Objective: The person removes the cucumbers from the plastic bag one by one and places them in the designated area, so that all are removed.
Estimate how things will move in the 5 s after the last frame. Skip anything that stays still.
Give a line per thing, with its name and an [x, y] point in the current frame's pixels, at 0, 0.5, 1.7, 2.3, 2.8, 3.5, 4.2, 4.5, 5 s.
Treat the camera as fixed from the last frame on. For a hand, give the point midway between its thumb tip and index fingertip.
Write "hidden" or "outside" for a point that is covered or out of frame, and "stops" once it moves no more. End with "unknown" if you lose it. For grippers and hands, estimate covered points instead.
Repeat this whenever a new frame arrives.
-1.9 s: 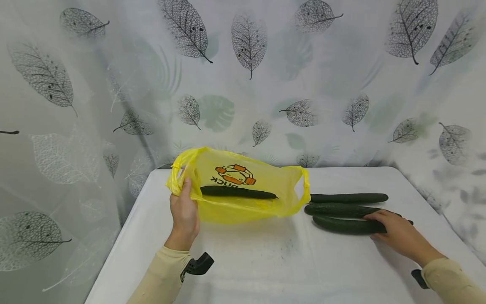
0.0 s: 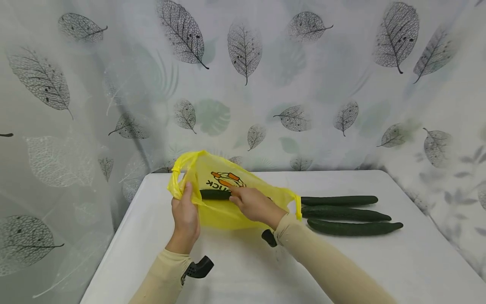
dark green cucumber: [227, 195] [227, 195] [235, 201] [234, 208] [232, 213] [231, 212] [239, 210] [239, 207] [240, 202]
left hand: [190, 177] [191, 177] [195, 178] [194, 179] [195, 181] [195, 179] [186, 180] [183, 179] [179, 179]
right hand: [230, 193] [231, 202] [236, 208] [239, 210] [242, 215] [232, 212] [244, 210] [248, 209] [254, 209]

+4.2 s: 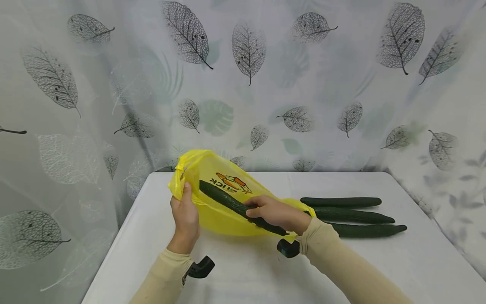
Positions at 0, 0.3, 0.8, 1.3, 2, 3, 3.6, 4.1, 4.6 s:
yellow plastic bag: [232, 194] [229, 193] [226, 197] [226, 199] [230, 200] [228, 204] [226, 207] stops
dark green cucumber: [241, 209] [241, 206] [242, 201] [248, 181] [298, 143] [326, 164] [341, 221] [347, 234] [348, 241]
left hand: [190, 179] [186, 178] [183, 178] [184, 177] [180, 179] [181, 183] [181, 185] stops
right hand: [247, 209] [250, 208] [256, 208] [263, 199] [289, 172] [330, 184] [358, 227] [367, 241] [369, 245]

